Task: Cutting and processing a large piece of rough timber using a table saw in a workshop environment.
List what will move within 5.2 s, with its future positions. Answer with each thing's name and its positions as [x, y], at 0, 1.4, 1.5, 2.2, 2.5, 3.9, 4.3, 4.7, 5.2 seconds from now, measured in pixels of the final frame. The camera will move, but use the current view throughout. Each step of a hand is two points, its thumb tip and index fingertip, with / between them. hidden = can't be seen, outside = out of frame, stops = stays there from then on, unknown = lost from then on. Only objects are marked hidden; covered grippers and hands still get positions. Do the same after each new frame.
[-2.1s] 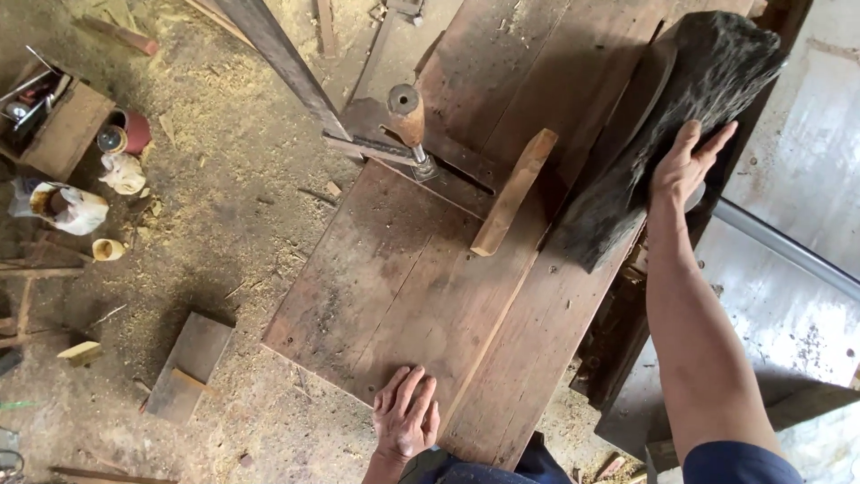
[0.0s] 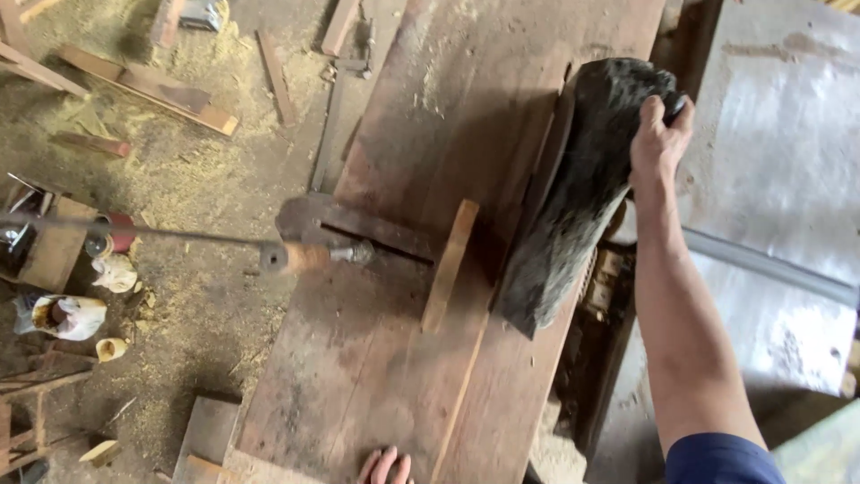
dark rough timber slab: [580, 195] outside outside outside outside [454, 469] outside outside [438, 477]
right hand: [656, 102]/[661, 101] outside outside outside outside [581, 444]/[624, 416] outside outside outside

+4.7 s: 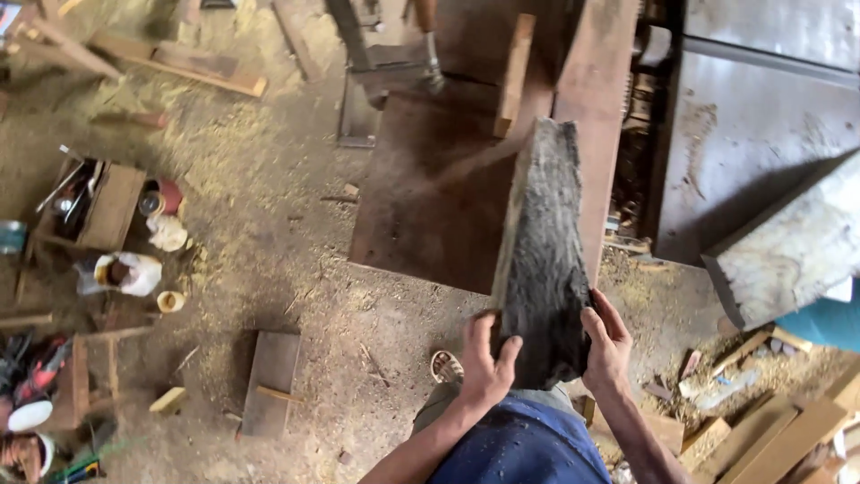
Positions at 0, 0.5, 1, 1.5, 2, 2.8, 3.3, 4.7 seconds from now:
dark rough timber slab: [544, 255] [538, 214] [539, 184] [535, 180] [534, 186] [548, 256] [514, 267] [583, 223]
left hand: [516, 340]/[499, 318] [510, 291]/[495, 266] [513, 261]/[497, 239] [502, 256]/[493, 232] [503, 259]/[493, 235] [488, 340]/[483, 317] [476, 349]/[522, 338] [516, 310]/[484, 294]
right hand: [586, 310]/[593, 292] [573, 257]/[588, 245] [573, 226]/[586, 215] [576, 232]/[588, 218] [572, 234]/[587, 221] [567, 328]/[585, 303] [508, 354]/[497, 308] [663, 217]/[641, 199]

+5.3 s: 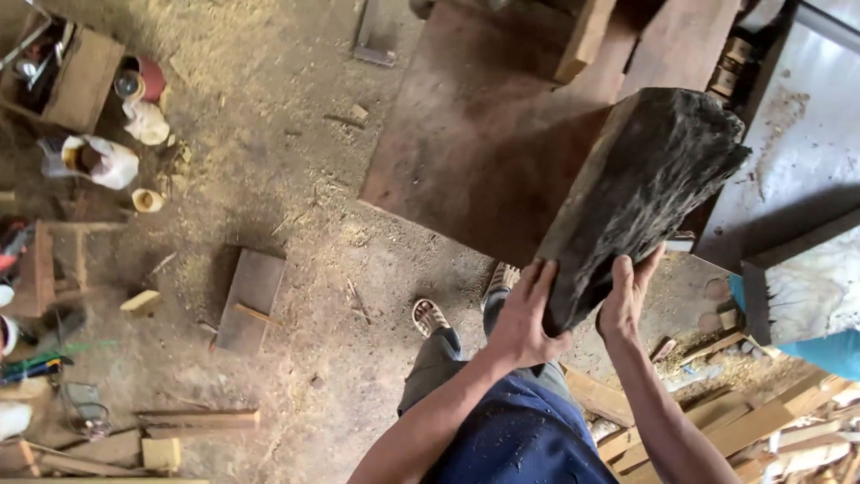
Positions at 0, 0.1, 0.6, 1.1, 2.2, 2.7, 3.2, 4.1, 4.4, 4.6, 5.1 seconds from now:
dark rough timber slab: [636, 199] [627, 200] [614, 214] [612, 212] [609, 222] [608, 221] [609, 221] [592, 234] [593, 246] [571, 254] [544, 222]
left hand: [571, 334]/[555, 264] [573, 341]/[549, 269] [482, 312]/[492, 301] [525, 331]/[521, 304] [497, 190]/[526, 194] [468, 273]/[504, 274] [467, 298]/[501, 295] [544, 347]/[523, 301] [569, 366]/[544, 302] [548, 359]/[531, 324] [510, 339]/[511, 328]
right hand: [626, 256]/[670, 240] [623, 261]/[663, 244] [630, 259]/[657, 245] [626, 262]/[657, 245] [619, 259]/[651, 243] [618, 260]/[651, 244] [620, 262]/[652, 245] [591, 312]/[558, 297] [593, 326]/[574, 322] [581, 361]/[580, 347] [563, 348]/[583, 314]

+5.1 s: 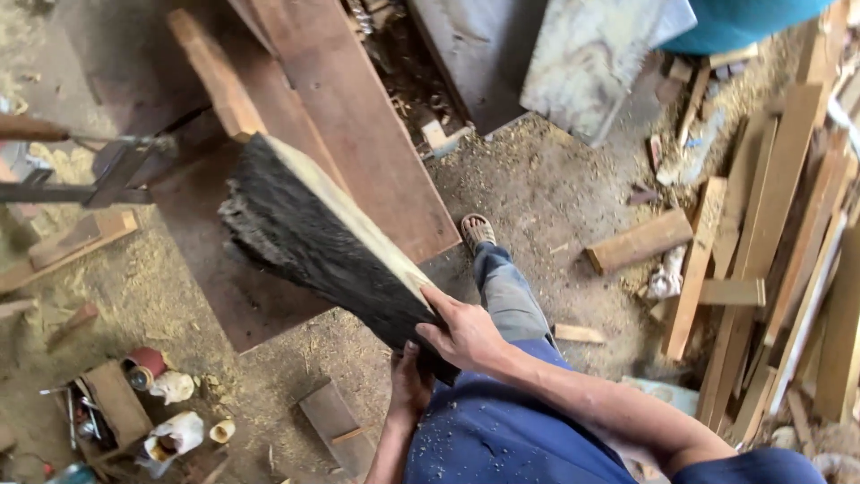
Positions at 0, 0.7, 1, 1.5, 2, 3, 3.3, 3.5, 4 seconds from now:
dark rough timber slab: [336, 253] [336, 249] [328, 238] [333, 246] [316, 255] [345, 249] stops
left hand: [413, 342]/[422, 324] [406, 349]/[417, 331] [403, 351]/[414, 334] [405, 350]/[417, 333] [371, 360]/[403, 345] [440, 345]/[451, 352] [402, 342]/[407, 339] [323, 295]/[320, 290] [291, 272]/[263, 263]
right hand: [422, 328]/[421, 285] [429, 337]/[432, 282] [428, 349]/[432, 293] [437, 347]/[439, 287] [425, 381]/[414, 322] [474, 323]/[466, 261] [475, 317]/[466, 259] [475, 320]/[472, 261] [484, 260]/[487, 247]

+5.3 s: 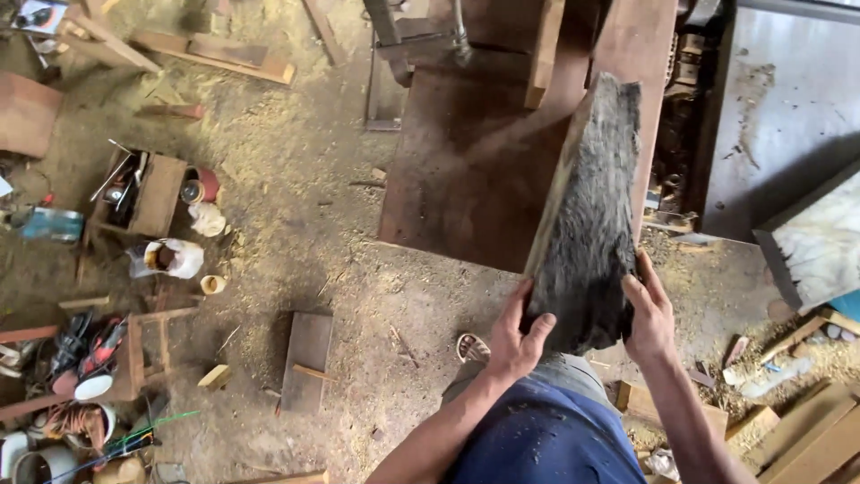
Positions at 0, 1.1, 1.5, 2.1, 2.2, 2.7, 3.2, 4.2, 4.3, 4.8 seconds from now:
dark rough timber slab: [589, 218] [624, 152] [625, 143] [628, 116] [629, 112] [617, 139] [624, 115] [634, 49] [635, 49] [640, 37]
left hand: [550, 313]/[529, 279] [612, 246]/[582, 209] [613, 239]/[584, 203] [613, 211]/[583, 179] [612, 207]/[583, 175] [598, 233]/[573, 200] [604, 209]/[579, 178] [605, 166]/[577, 152] [591, 163]/[575, 150] [475, 210]/[458, 199]
right hand: [629, 276]/[646, 251] [668, 196]/[693, 182] [668, 188]/[693, 172] [666, 164]/[693, 147] [666, 160]/[693, 143] [647, 197]/[675, 178] [655, 164]/[683, 146] [675, 87]/[693, 78] [676, 82]/[695, 72] [683, 61]/[701, 53]

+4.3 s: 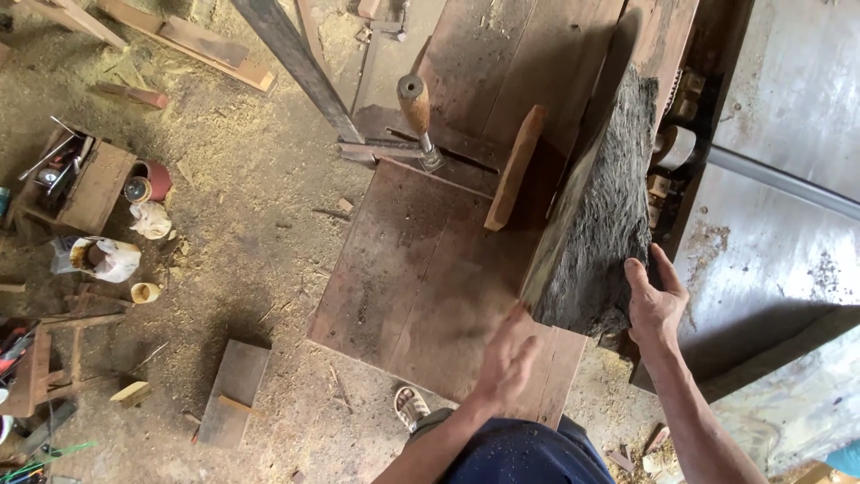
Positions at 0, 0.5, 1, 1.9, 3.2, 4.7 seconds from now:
dark rough timber slab: [601, 208] [608, 195] [619, 180] [634, 135] [648, 101] [666, 54]
left hand: [533, 335]/[524, 300] [417, 328]/[402, 311] [420, 327]/[406, 311] [421, 322]/[408, 308] stops
right hand: [632, 261]/[653, 245] [642, 240]/[663, 225] [655, 217]/[680, 204] [672, 166]/[694, 159] [694, 120]/[704, 115] [710, 64]/[719, 60]

